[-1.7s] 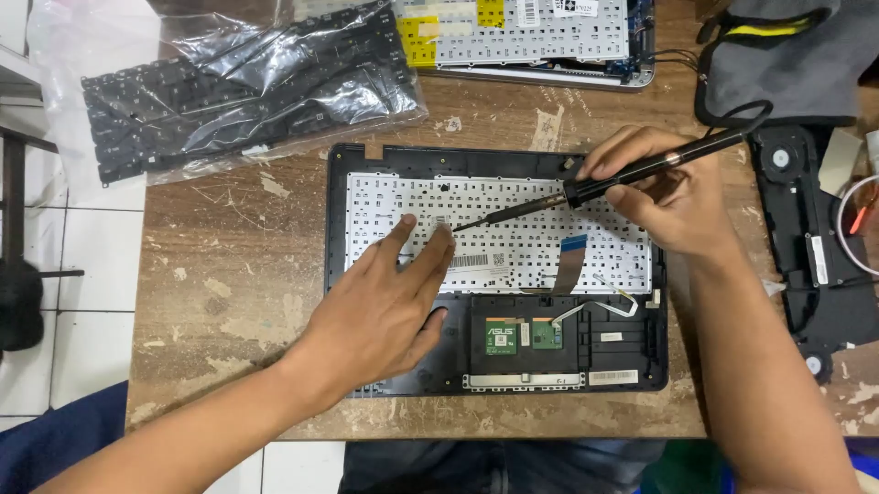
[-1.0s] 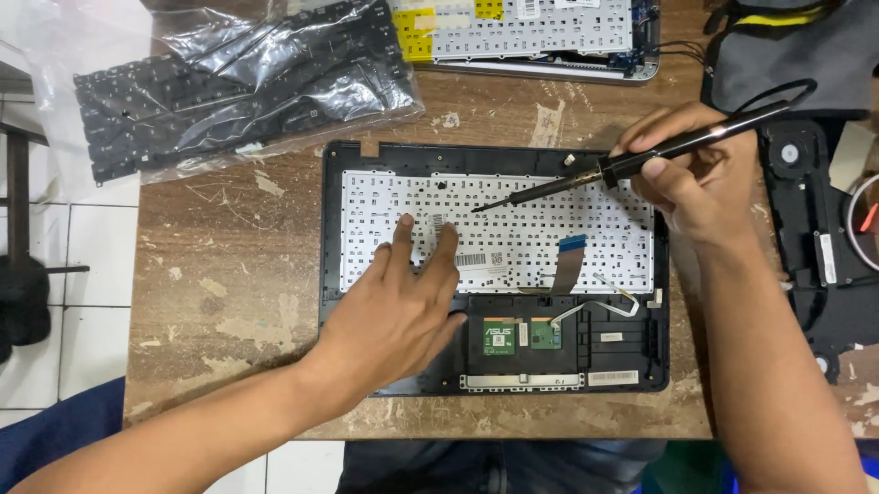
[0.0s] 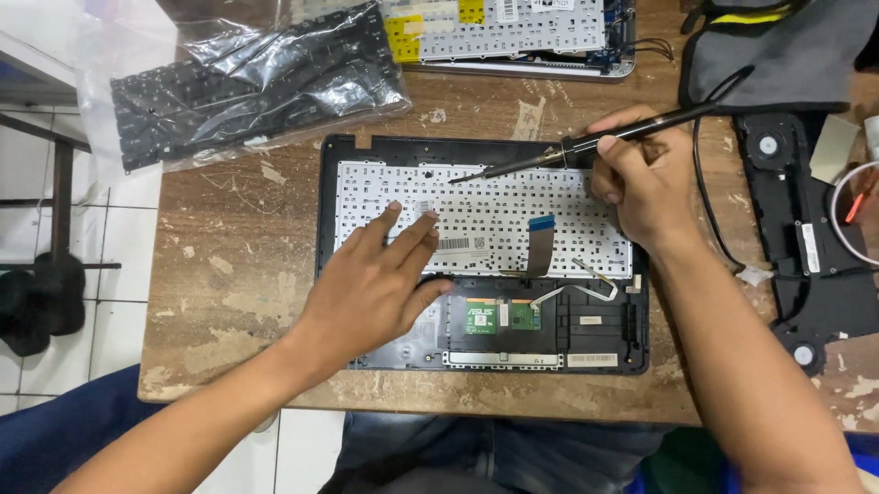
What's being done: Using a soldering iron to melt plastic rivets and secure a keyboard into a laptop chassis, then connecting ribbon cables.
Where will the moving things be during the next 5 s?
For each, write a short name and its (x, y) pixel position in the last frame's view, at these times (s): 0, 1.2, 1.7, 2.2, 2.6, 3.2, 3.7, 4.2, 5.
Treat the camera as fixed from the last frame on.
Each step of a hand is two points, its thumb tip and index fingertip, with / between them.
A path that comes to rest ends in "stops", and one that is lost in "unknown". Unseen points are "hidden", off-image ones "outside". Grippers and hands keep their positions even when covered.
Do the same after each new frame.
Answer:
black soldering iron: (580, 147) (578, 151) (585, 146) (622, 126) (623, 132) (621, 134) (610, 143) (596, 141) (594, 144)
black laptop chassis with white keyboard backplate: (483, 255) (483, 255) (483, 255) (490, 244) (492, 237) (492, 238) (495, 250) stops
left hand: (454, 290)/(432, 237) (311, 164)/(310, 190) (316, 157)/(299, 157) (357, 128)/(370, 125) (362, 127)/(373, 103) (348, 129)/(357, 107) (358, 147)/(342, 197) (393, 159)/(375, 170) (441, 174)/(437, 173)
right hand: (600, 139)/(596, 137) (597, 140)/(587, 138) (604, 137)/(594, 137) (648, 114)/(634, 122) (651, 120)/(636, 117) (646, 123)/(631, 120) (636, 129)/(622, 125) (619, 126)/(607, 129) (614, 128)/(604, 134)

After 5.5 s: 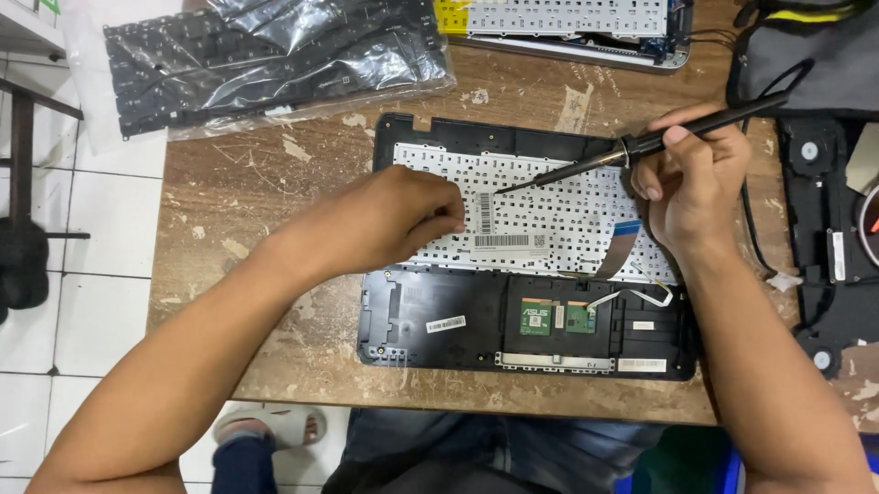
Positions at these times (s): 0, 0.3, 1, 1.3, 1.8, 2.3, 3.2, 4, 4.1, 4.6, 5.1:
black soldering iron: (643, 144) (621, 158) (564, 148) (570, 150) (559, 153) (561, 150) (540, 157) (589, 188) (589, 187) (589, 179) (600, 139)
left hand: (460, 228)/(452, 233) (430, 227)/(417, 249) (401, 237)/(408, 245) (410, 246)/(414, 240) (411, 248)/(420, 239) (409, 237)/(422, 236) (550, 131)/(532, 138) (528, 133)/(518, 136) (526, 135)/(517, 138) (503, 91)/(506, 100) (416, 112)/(431, 108)
right hand: (669, 128)/(655, 135) (644, 142)/(631, 146) (581, 123)/(574, 129) (586, 127)/(574, 130) (576, 126)/(569, 135) (577, 122)/(566, 131) (562, 134)/(545, 152) (613, 182)/(611, 166) (632, 163)/(620, 169) (638, 155)/(632, 168) (656, 123)/(657, 148)

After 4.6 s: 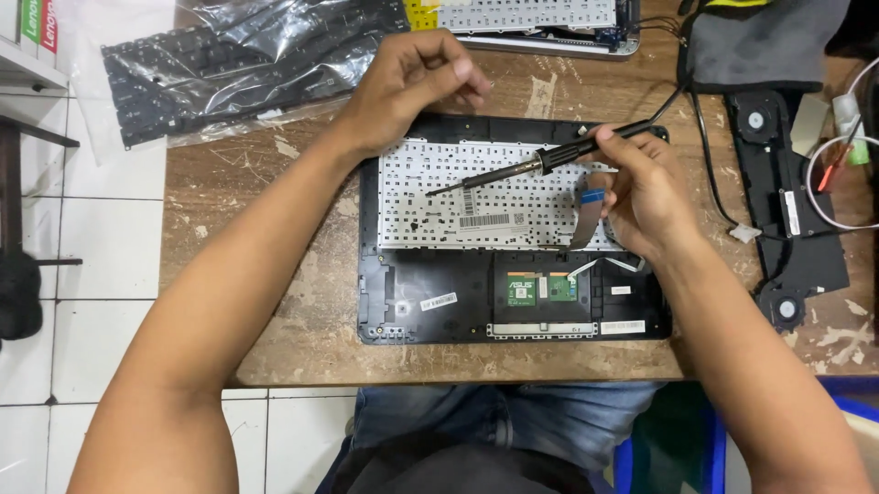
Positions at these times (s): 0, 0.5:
black soldering iron: (558, 156) (565, 120)
left hand: (470, 78)/(475, 86) (394, 100)/(408, 99)
right hand: (598, 131)/(594, 143) (612, 102)/(616, 125)

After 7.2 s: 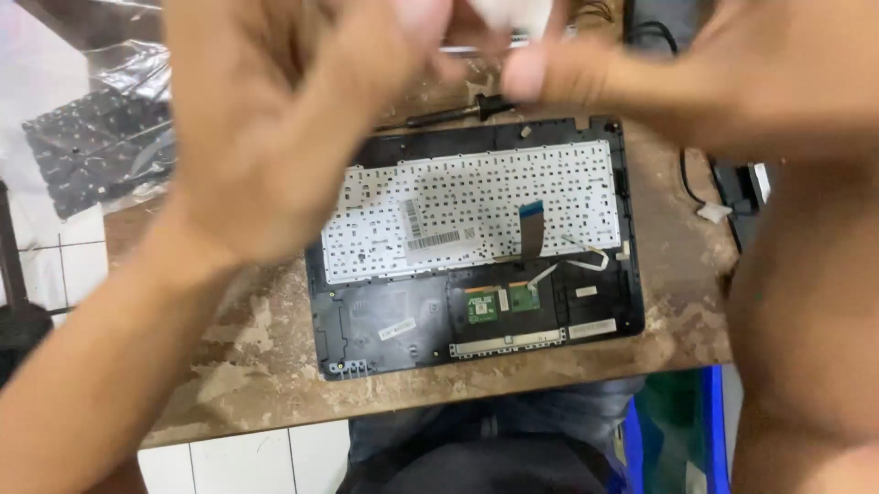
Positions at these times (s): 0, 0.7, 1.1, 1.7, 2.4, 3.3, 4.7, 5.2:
strip of pale tape: (508, 16) (515, 298) (515, 256) (512, 236) (527, 271) (578, 365) (516, 311) (524, 316)
keyboard ribbon cable with blue tip: (532, 231) (532, 231) (532, 231) (532, 231) (548, 265) (527, 294) hidden (521, 293)
left hand: (418, 69)/(418, 43) (508, 310)/(506, 307) (504, 271)/(499, 263) (507, 245)/(502, 254) (476, 253)/(517, 237) (498, 298)/(508, 292) (502, 345)/(522, 311) (506, 333)/(515, 323)
right hand: (508, 115)/(490, 61) (533, 316)/(533, 309) (536, 270)/(528, 259) (527, 245)/(510, 201) (556, 275)/(540, 268) (597, 379)/(590, 361) (540, 324)/(536, 329) (537, 327)/(564, 322)

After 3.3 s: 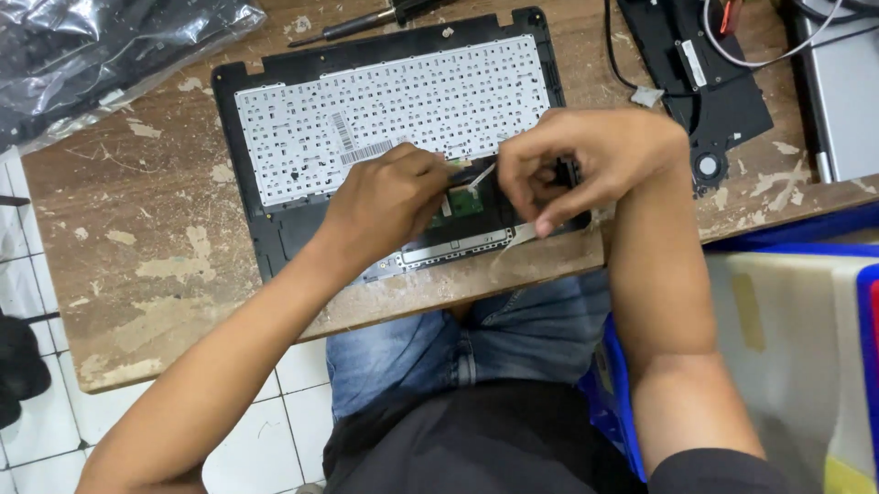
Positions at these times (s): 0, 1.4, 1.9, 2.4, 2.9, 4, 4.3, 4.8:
black soldering iron: (409, 7) (409, 7) (409, 7) (409, 7) (409, 7) (415, 8) (429, 15) outside
strip of pale tape: (521, 236) (466, 211) (474, 214) (482, 220) stops
keyboard ribbon cable with blue tip: (464, 176) hidden (464, 185) (467, 193) (467, 197) stops
left hand: (439, 188)/(448, 181) (446, 232)/(465, 200) (453, 226)/(461, 215) (449, 228)/(457, 231) (414, 255)/(441, 239) (184, 32)/(215, 32) (176, 63)/(201, 53) (177, 83)/(190, 93)
right hand: (535, 238)/(524, 216) (486, 214)/(484, 220) (483, 215)/(509, 206) (506, 223)/(522, 200) (514, 216)/(526, 199) outside (428, 4)/outside outside

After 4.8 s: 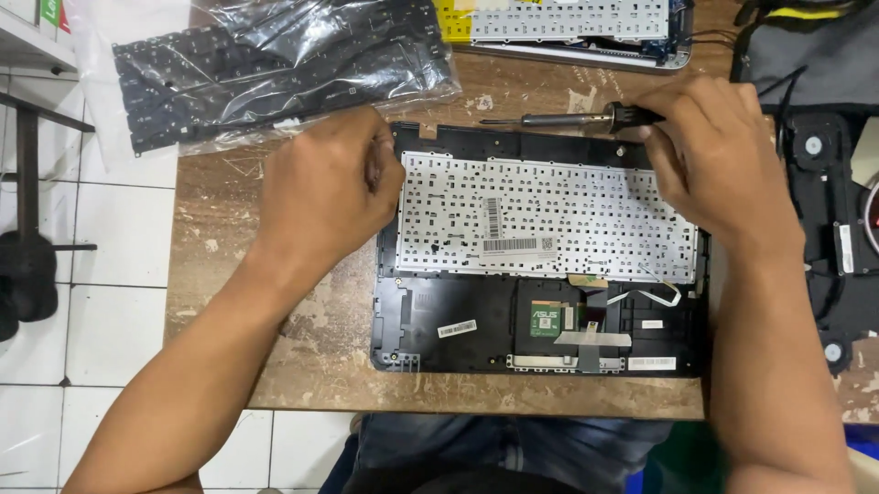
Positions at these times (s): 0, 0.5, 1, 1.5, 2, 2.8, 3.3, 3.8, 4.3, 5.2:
black soldering iron: (628, 117) (633, 185) (652, 204) (655, 173) (652, 160) (664, 143) (645, 165) (634, 169) (623, 177) (597, 190)
left hand: (372, 149)/(382, 163) (429, 245)/(427, 238) (432, 247)/(433, 249) (427, 207)/(429, 210) (421, 167)/(424, 167) (427, 168)/(433, 161) (451, 192)/(462, 182) (455, 201)/(467, 200) (443, 217)/(460, 210) (440, 228)/(453, 228)
right hand: (648, 128)/(643, 102) (648, 189)/(650, 173) (667, 214)/(641, 193) (662, 182)/(658, 152) (662, 154)/(661, 135) (687, 129)/(766, 122) (665, 150)/(668, 145) (649, 156)/(656, 153) (637, 163)/(634, 164) (619, 174)/(613, 167)

